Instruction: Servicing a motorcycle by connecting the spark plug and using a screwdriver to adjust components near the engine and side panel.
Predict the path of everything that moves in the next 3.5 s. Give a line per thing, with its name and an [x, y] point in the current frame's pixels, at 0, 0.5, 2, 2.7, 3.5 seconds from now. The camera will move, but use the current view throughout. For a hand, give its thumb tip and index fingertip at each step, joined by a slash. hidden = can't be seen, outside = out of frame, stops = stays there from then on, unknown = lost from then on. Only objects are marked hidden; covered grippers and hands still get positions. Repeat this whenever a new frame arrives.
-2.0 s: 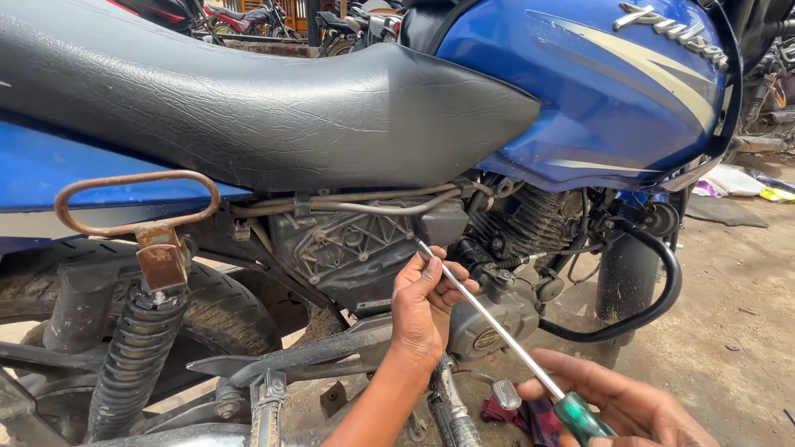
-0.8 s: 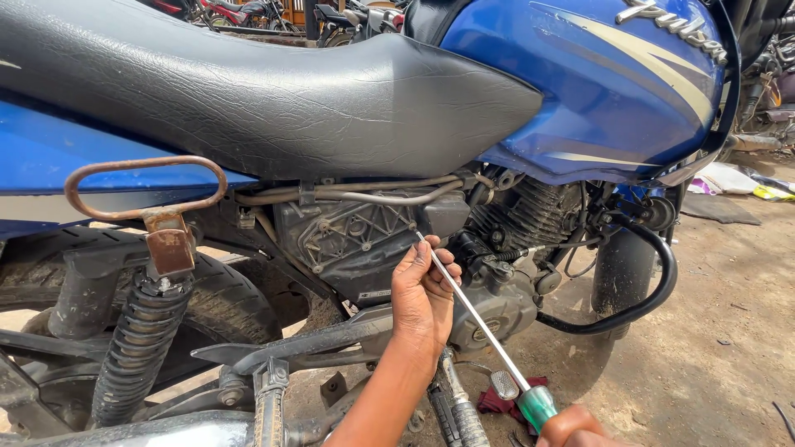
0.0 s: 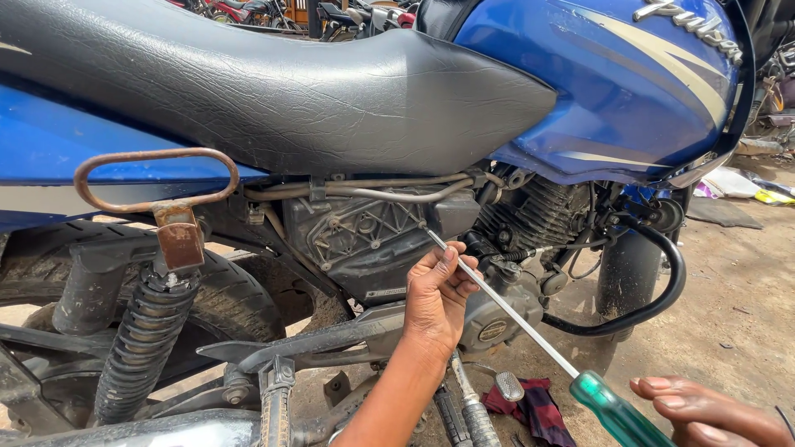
long screwdriver with green handle: [547, 346] [555, 348] [521, 328] [518, 323] [499, 315]
left hand: [450, 247]/[459, 246] [452, 253]/[456, 227] [453, 256]/[455, 229] [456, 259]/[459, 231] [420, 232]/[434, 235]
right hand: [670, 423]/[645, 401] [538, 386]/[559, 356] [527, 338]/[538, 326] [524, 340]/[537, 328] [512, 339]/[519, 325]

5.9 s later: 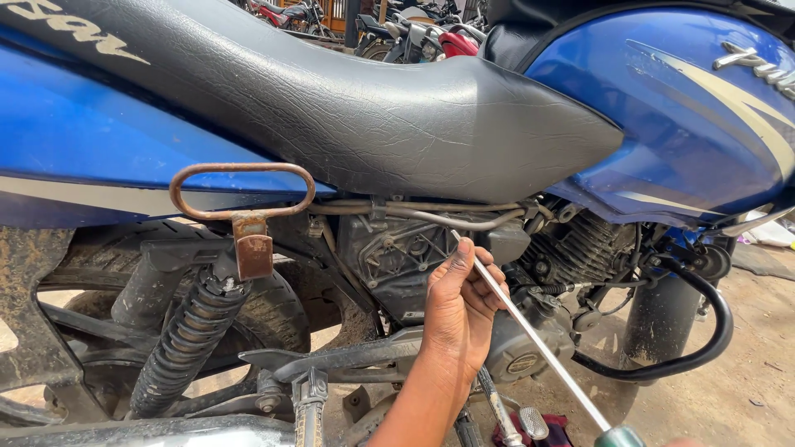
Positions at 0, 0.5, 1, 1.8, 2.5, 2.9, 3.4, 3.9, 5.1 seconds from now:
long screwdriver with green handle: [545, 353] [539, 336] [554, 339] [553, 351] [557, 357] [560, 359] [552, 362] [544, 360] [535, 381]
small metal screw: hidden [463, 229] [474, 230] [475, 227] [480, 234] [476, 231] [469, 232] [460, 227] hidden
left hand: [463, 241]/[484, 258] [479, 252]/[500, 237] [484, 260]/[497, 260] [487, 265]/[496, 236] [467, 254]/[480, 248] [474, 253]/[487, 236] [471, 254]/[477, 236] [447, 240]/[466, 232] [434, 275]/[457, 286]

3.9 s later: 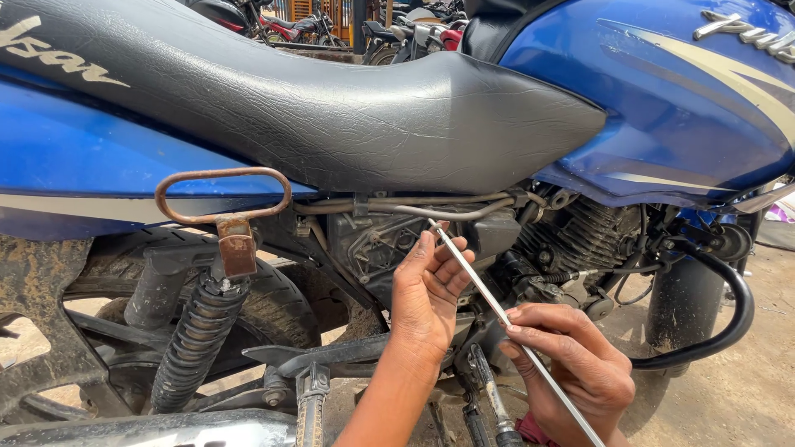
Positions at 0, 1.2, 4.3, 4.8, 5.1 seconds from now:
long screwdriver with green handle: [522, 345] [518, 368] [474, 362] [482, 355] [481, 356]
left hand: [426, 235]/[447, 227] [420, 271]/[443, 280] [417, 268]/[440, 277] [424, 269]/[446, 275] [428, 269]/[448, 287]
right hand: [498, 342]/[511, 327] [478, 340]/[482, 330] [567, 433]/[567, 415] [476, 405]/[501, 389] [490, 397]/[494, 386]

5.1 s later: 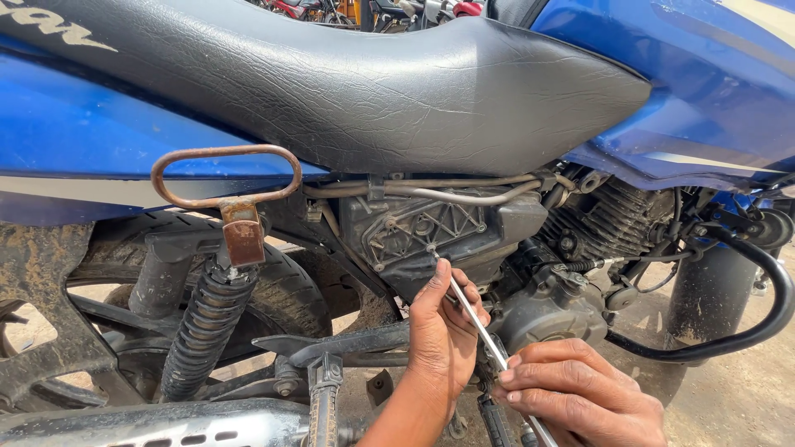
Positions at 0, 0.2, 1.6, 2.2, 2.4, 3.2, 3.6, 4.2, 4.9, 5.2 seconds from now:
long screwdriver with green handle: [496, 354] [496, 355] [500, 346] [504, 348] [497, 346] [516, 351] [523, 358] [518, 372] [521, 371] [514, 364]
left hand: [439, 260]/[460, 279] [439, 263]/[455, 279] [443, 268]/[471, 294] [451, 272]/[472, 293] [451, 272]/[470, 298] [456, 278]/[480, 287] [467, 347]/[484, 381] [463, 433]/outside [494, 365]/[499, 374] [436, 281]/[460, 296]
right hand: [505, 399]/[511, 389] [502, 398]/[517, 380] [506, 382]/[527, 368] [507, 382]/[528, 360] [508, 401]/[510, 370] [507, 372]/[529, 351] [515, 371]/[528, 355] [499, 368]/[509, 352] [502, 373]/[515, 357] [502, 379]/[506, 363]

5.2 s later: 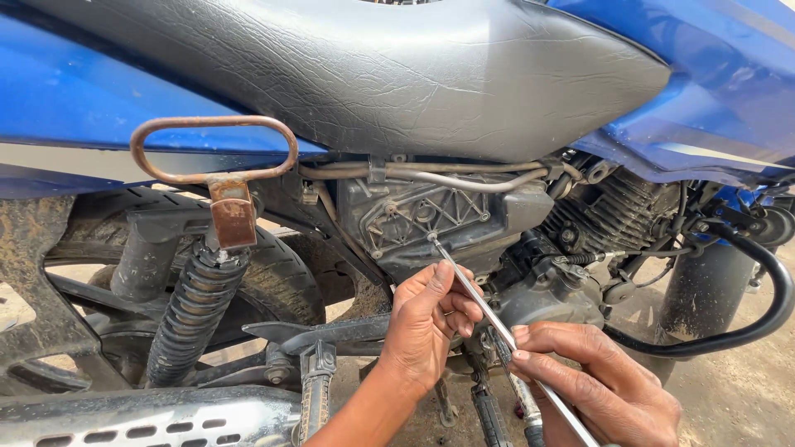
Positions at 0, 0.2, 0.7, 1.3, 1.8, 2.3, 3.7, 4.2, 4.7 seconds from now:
long screwdriver with green handle: [518, 351] [499, 346] [502, 343] [503, 343] [519, 344] [514, 351] [471, 327] stops
small metal screw: [432, 236] [432, 234] [435, 234] [438, 232] [435, 234] [410, 259] hidden hidden hidden
left hand: [438, 265]/[462, 281] [451, 268]/[461, 278] [452, 265]/[467, 246] [453, 267]/[454, 241] [439, 258]/[429, 228] [429, 252]/[437, 247] [412, 240]/[436, 258] [406, 240]/[432, 260] [410, 241]/[435, 268]
right hand: [507, 366]/[512, 349] [503, 380]/[505, 355] [502, 383]/[515, 353] [503, 376]/[510, 354] [523, 388]/[526, 365] [540, 422]/[546, 387] [465, 380]/[475, 352] unknown

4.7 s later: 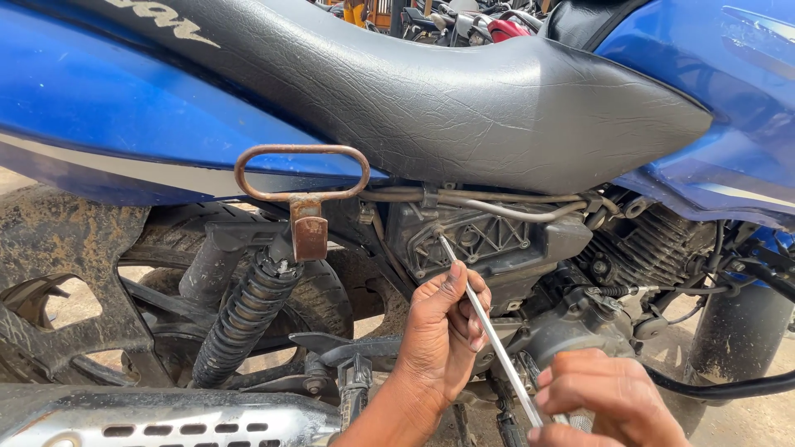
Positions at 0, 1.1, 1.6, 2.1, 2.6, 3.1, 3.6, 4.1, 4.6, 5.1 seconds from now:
long screwdriver with green handle: [499, 350] [513, 343] [517, 359] [534, 374] [527, 363] [523, 354] [517, 355] [527, 354] [526, 361] [513, 351]
small metal screw: [439, 230] [441, 233] [449, 232] [447, 234] [452, 236] [453, 237] [451, 237] [451, 238] [454, 237] [445, 235]
left hand: [451, 261]/[475, 289] [486, 303]/[514, 323] outside outside [446, 246]/[472, 266] [488, 295]/[502, 295] [480, 284]/[503, 279] [478, 286]/[488, 251] [478, 285]/[476, 250] [447, 245]/[447, 227]
right hand: [546, 417]/[565, 399] [519, 425]/[548, 402] [539, 445]/[531, 410] [544, 442]/[544, 405] [553, 434]/[556, 407] [533, 428]/[537, 399] [536, 431]/[538, 393] [535, 416]/[543, 381] [510, 391]/[531, 374] [523, 400]/[522, 376]

